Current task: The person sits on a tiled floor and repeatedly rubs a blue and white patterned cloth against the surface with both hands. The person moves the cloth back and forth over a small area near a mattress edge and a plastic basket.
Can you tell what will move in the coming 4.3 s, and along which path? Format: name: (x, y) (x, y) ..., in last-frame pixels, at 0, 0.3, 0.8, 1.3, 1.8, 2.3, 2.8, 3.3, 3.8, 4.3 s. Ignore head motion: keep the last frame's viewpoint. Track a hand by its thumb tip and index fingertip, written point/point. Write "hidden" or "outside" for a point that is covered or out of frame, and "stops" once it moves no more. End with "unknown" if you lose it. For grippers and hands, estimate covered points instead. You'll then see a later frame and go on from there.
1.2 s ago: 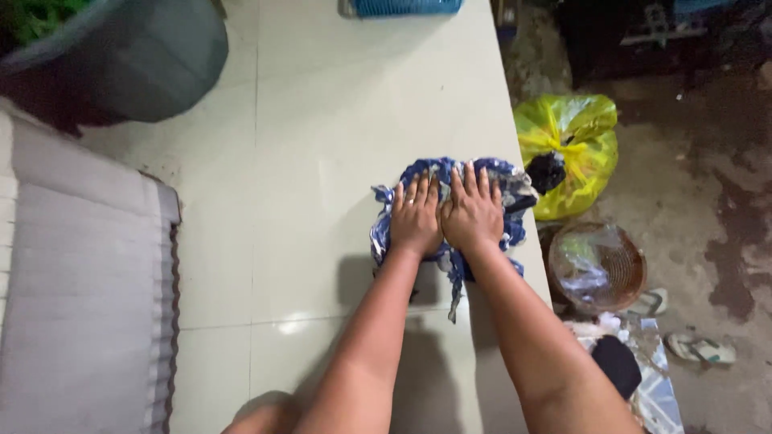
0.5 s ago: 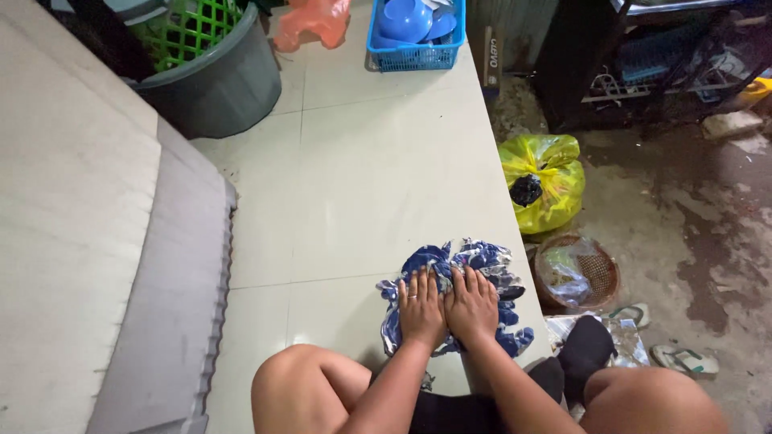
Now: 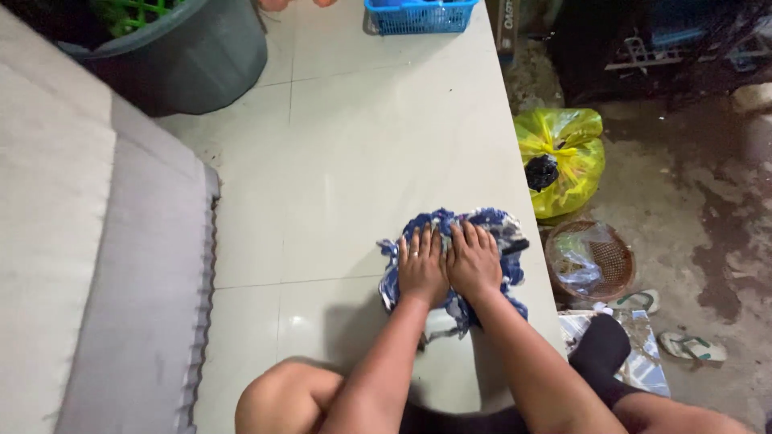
blue and white patterned cloth: (452, 265) (447, 211) (446, 181) (449, 262) (450, 318) (446, 246) (447, 181) (449, 226) (460, 317) (460, 269)
left hand: (445, 255)/(437, 230) (442, 202)/(439, 180) (439, 174)/(435, 153) (439, 262)/(430, 238) (442, 312)/(430, 283) (444, 236)/(436, 212) (442, 173)/(434, 150) (443, 224)/(432, 201) (451, 315)/(438, 286) (452, 260)/(440, 231)
right hand: (451, 247)/(453, 227) (448, 197)/(452, 176) (443, 167)/(449, 149) (444, 256)/(450, 234) (445, 310)/(451, 282) (446, 235)/(451, 209) (444, 166)/(447, 145) (445, 220)/(450, 194) (456, 308)/(458, 280) (456, 251)/(457, 227)

